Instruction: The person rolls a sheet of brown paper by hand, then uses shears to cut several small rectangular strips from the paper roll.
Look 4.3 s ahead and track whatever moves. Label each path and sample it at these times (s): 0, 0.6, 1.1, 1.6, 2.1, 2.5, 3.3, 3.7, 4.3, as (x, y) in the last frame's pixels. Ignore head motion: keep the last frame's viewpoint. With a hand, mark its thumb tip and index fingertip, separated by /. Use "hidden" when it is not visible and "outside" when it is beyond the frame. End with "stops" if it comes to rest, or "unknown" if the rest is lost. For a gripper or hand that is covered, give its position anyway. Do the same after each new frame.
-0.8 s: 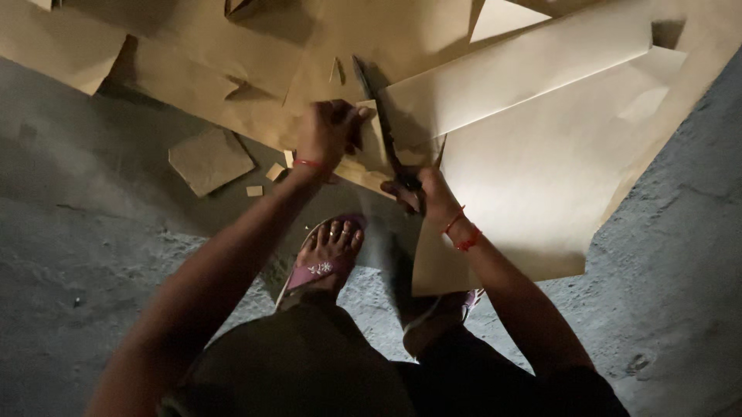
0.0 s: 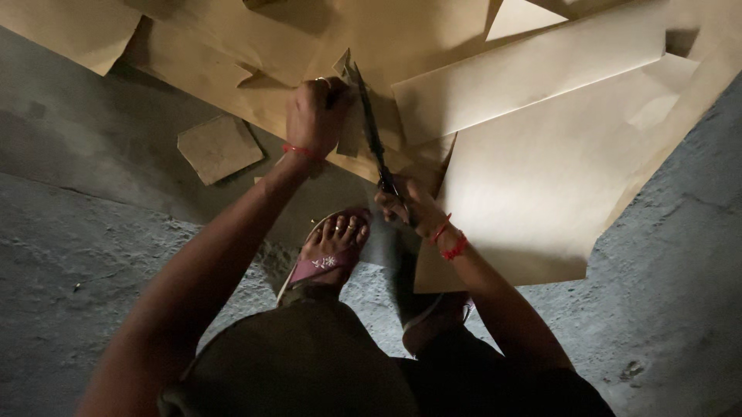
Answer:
large black metal shears: (374, 141) (373, 142) (372, 147) (370, 141) (367, 144) (450, 74) (445, 93) (449, 82) (449, 73)
small folded brown paper piece: (350, 122) (354, 126) (356, 140) (357, 141) (353, 143) (382, 145) (392, 159) (391, 158) (389, 135)
left hand: (349, 92)/(345, 90) (349, 93)/(345, 94) (355, 105)/(348, 110) (356, 108)/(351, 112) (349, 106)/(348, 112) (367, 117)/(367, 121) (384, 155)/(384, 147) (381, 153)/(380, 145) (372, 125)/(362, 129)
right hand: (377, 197)/(381, 199) (373, 197)/(381, 191) (372, 197)/(384, 195) (372, 198)/(382, 188) (379, 184)/(383, 180) (400, 148)/(418, 143) (405, 148)/(422, 145) (400, 149)/(422, 145) (398, 147)/(420, 141)

